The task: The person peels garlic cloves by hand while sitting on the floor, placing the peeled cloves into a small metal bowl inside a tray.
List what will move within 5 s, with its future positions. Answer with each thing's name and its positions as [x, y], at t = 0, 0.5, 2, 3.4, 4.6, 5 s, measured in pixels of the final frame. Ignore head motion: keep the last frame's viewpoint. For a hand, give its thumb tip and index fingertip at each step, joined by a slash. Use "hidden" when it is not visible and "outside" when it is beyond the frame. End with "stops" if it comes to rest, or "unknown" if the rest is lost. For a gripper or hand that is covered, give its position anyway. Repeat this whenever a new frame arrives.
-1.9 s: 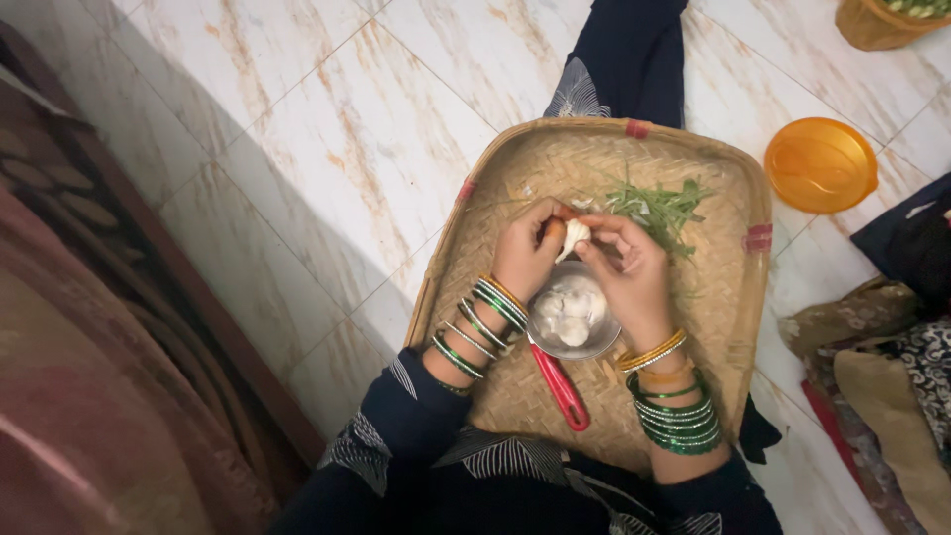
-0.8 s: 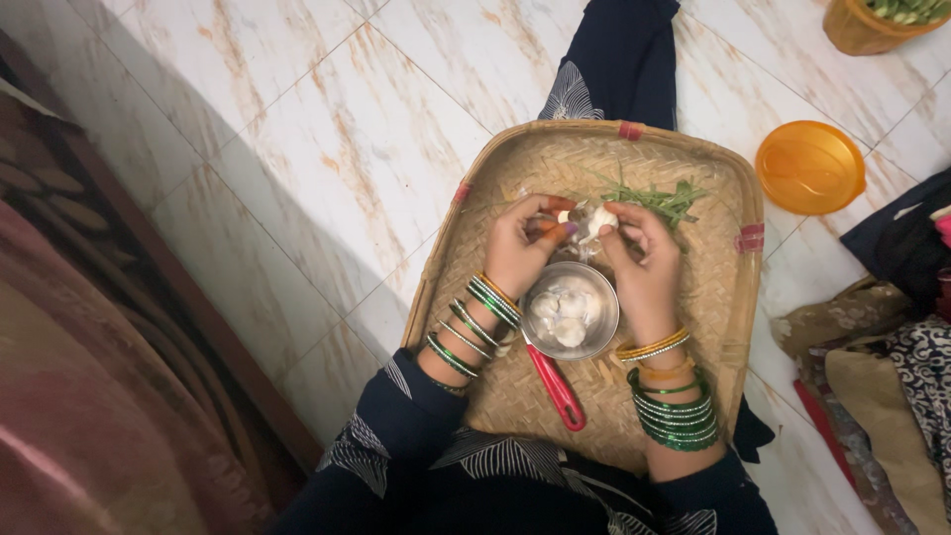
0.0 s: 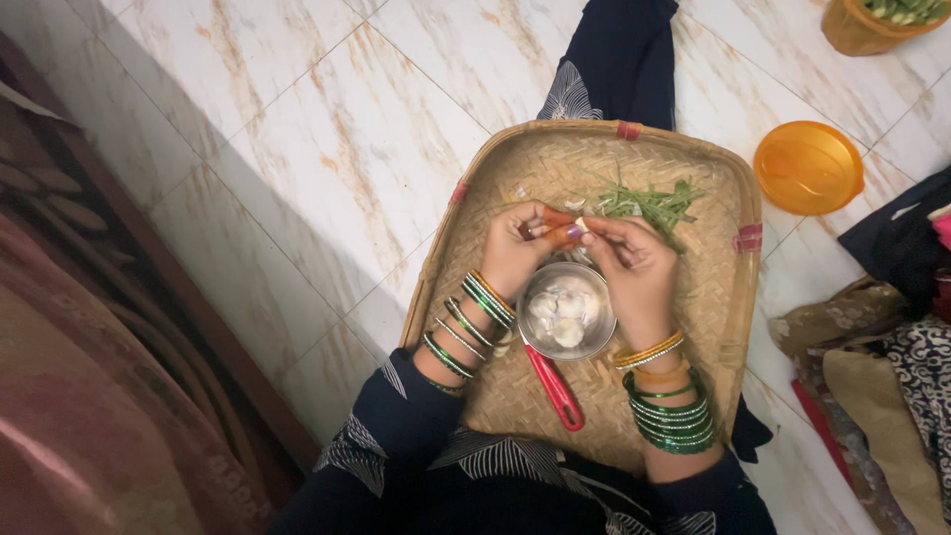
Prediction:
white garlic clove: [580, 224] [580, 230] [579, 232] [614, 219] [586, 226] [585, 230]
left hand: [570, 231]/[573, 219] [571, 234]/[575, 222] [576, 233]/[573, 233] [593, 254]/[589, 246] [574, 235]/[578, 223] [574, 236]/[574, 223]
right hand: [588, 238]/[588, 220] [588, 240]/[588, 224] [580, 248]/[582, 228] [620, 227]/[627, 200] [590, 238]/[592, 213] [590, 239]/[587, 216]

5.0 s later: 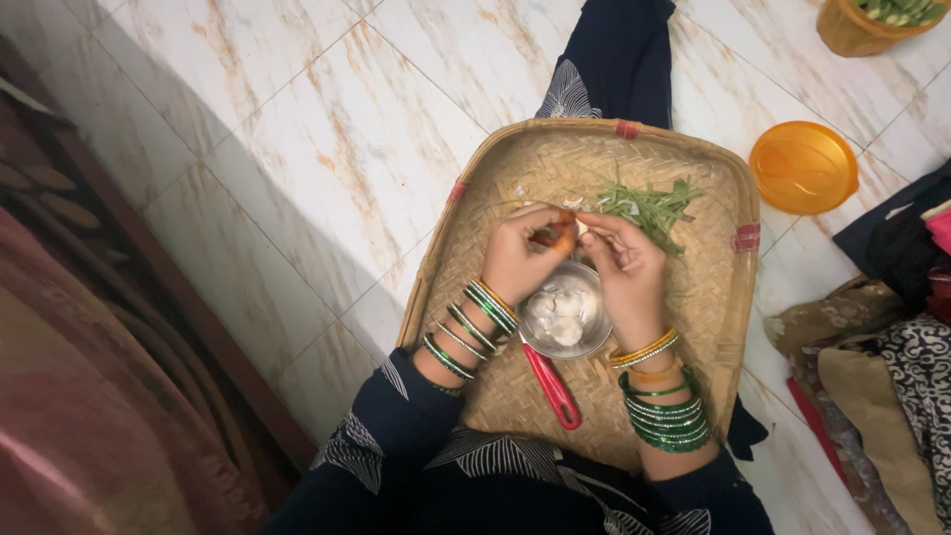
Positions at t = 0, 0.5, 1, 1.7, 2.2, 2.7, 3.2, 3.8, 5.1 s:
white garlic clove: [581, 227] [581, 226] [584, 230] [587, 232] [583, 230] [581, 228] [585, 227] [590, 233] [625, 221]
left hand: [570, 234]/[570, 221] [572, 234]/[571, 218] [573, 236]/[574, 224] [573, 232]/[581, 227] [572, 233]/[573, 224] [567, 222]/[571, 219] [582, 242]/[583, 234] [575, 240]/[582, 235] [576, 241]/[558, 240]
right hand: [586, 236]/[583, 214] [582, 239]/[595, 211] [589, 233]/[592, 223] [594, 233]/[597, 223] [591, 238]/[590, 222] [598, 235]/[600, 226] [600, 234]/[603, 221] [600, 235]/[604, 225] [627, 223]/[633, 209]

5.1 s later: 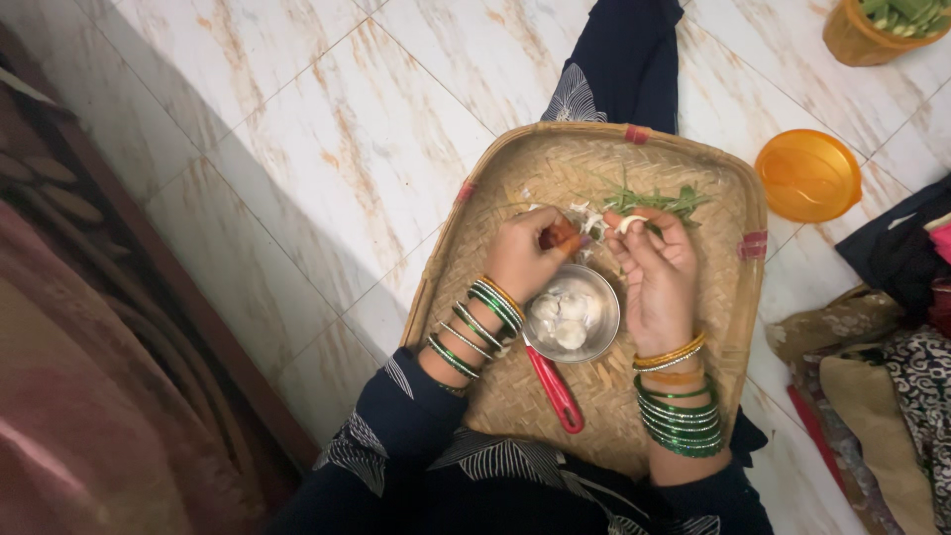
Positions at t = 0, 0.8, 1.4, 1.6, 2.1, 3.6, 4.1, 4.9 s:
white garlic clove: [632, 221] [604, 235] [611, 229] [607, 230] [606, 232] [596, 236] stops
left hand: [582, 241]/[563, 239] [582, 239]/[584, 227] [577, 232]/[576, 215] [587, 243]/[590, 225] [588, 246]/[592, 229] [582, 248]/[578, 233] stops
right hand: [633, 224]/[639, 210] [614, 235]/[614, 225] [618, 238]/[614, 217] [615, 236]/[609, 220] [613, 236]/[610, 223] [606, 235]/[602, 223] stops

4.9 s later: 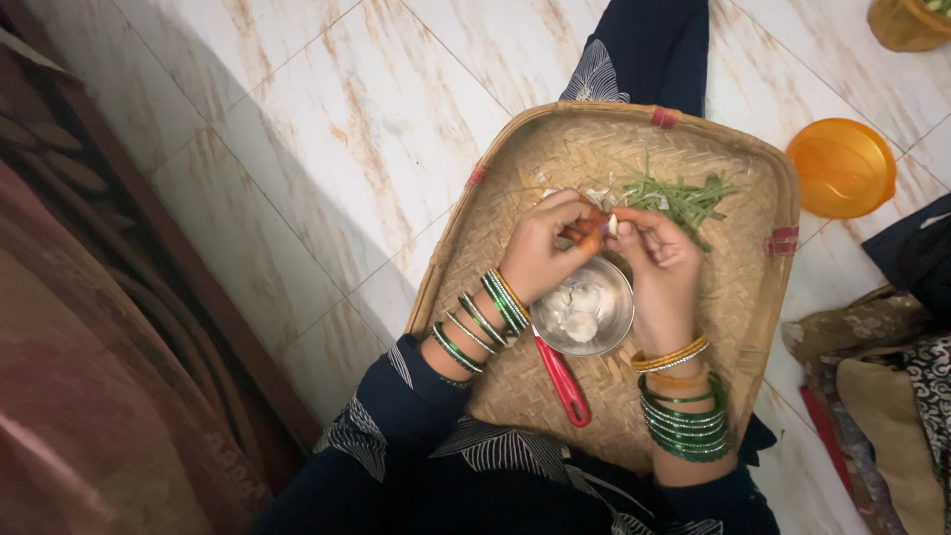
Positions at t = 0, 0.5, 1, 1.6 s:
left hand: [599, 238]/[600, 222] [602, 244]/[595, 224] [595, 236]/[587, 222] [597, 222]/[601, 202]

